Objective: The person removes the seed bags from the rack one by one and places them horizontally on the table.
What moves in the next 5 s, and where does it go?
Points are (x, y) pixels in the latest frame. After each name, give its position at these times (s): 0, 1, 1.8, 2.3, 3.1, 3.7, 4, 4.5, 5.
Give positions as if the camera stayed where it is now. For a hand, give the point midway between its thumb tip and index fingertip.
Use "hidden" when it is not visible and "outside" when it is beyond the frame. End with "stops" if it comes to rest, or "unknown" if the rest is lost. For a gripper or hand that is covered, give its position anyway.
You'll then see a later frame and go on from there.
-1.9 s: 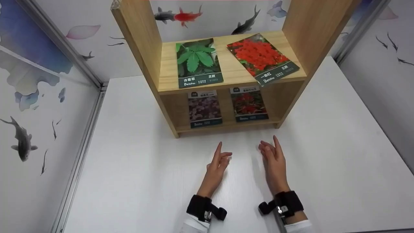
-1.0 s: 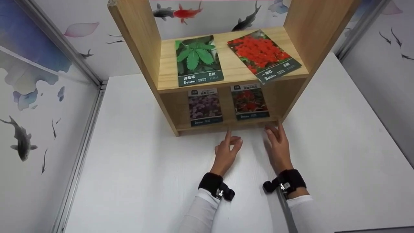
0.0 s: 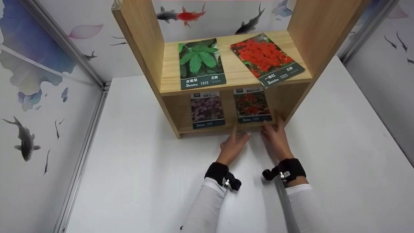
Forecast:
red-flower seed packet with white header: (252, 105) (252, 107) (251, 114) (251, 116) (250, 125) (251, 134) (249, 138) (244, 145) (239, 146)
left hand: (244, 128) (245, 126) (246, 135) (246, 141) (243, 147) (242, 155) (241, 160) (234, 166) (229, 167)
right hand: (272, 117) (265, 123) (264, 131) (265, 135) (263, 146) (263, 158) (262, 163) (258, 171) (254, 175)

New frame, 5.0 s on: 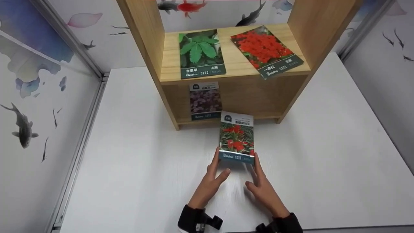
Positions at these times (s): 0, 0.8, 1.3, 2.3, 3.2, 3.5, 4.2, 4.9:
red-flower seed packet with white header: (237, 137) (221, 140) (215, 143) (192, 150) (172, 150) stops
left hand: (226, 157) (211, 164) (206, 165) (184, 170) (166, 170) stops
right hand: (251, 166) (240, 172) (233, 173) (215, 175) (196, 173) (194, 174) stops

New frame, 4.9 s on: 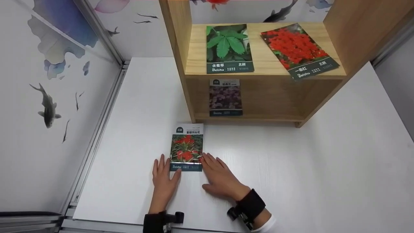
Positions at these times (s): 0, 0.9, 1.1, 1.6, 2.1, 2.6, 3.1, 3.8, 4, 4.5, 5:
left hand: (178, 164) (177, 162) (177, 162) (182, 153) (213, 151) (222, 144) (225, 137) (223, 124) (222, 121) (219, 118) (221, 116)
right hand: (205, 172) (205, 169) (209, 166) (233, 153) (249, 144) (251, 139) (250, 132) (249, 125) (248, 123) (244, 118) (238, 116)

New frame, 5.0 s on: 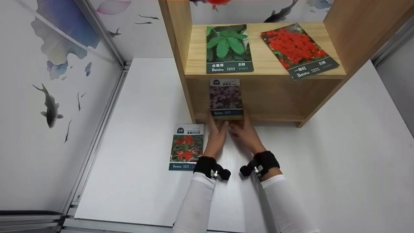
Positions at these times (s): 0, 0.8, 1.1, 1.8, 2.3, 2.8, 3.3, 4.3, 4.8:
purple-flower seed packet: (226, 98) (229, 98) (232, 101) (233, 102) (235, 105) (235, 112) (235, 120) (233, 132) (232, 135)
left hand: (221, 116) (222, 117) (224, 120) (225, 120) (228, 123) (227, 132) (226, 140) (224, 152) (222, 155)
right hand: (238, 116) (241, 122) (244, 125) (245, 122) (246, 127) (248, 135) (248, 146) (248, 155) (246, 157)

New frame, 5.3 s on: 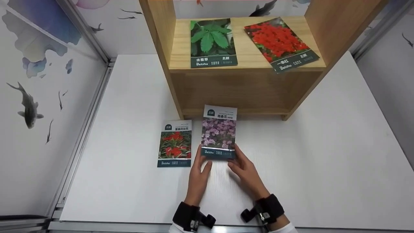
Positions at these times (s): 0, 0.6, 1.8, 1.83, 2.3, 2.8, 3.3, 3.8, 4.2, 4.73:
purple-flower seed packet: (219, 132) (218, 135) (217, 138) (217, 138) (216, 140) (216, 141) (214, 140) stops
left hand: (209, 153) (208, 157) (203, 157) stops
right hand: (235, 153) (235, 155) (236, 154) (235, 154) (232, 158) (232, 160) stops

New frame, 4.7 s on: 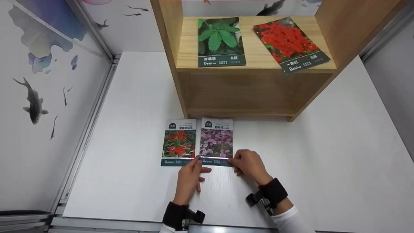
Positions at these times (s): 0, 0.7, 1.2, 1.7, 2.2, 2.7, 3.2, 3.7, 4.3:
left hand: (204, 157) (205, 155) (220, 147) (230, 121) (257, 99) (272, 81) (276, 67) (278, 56) (277, 53)
right hand: (234, 163) (239, 154) (268, 135) (308, 115) (329, 87) (326, 72) (327, 61) (324, 58) (314, 61)

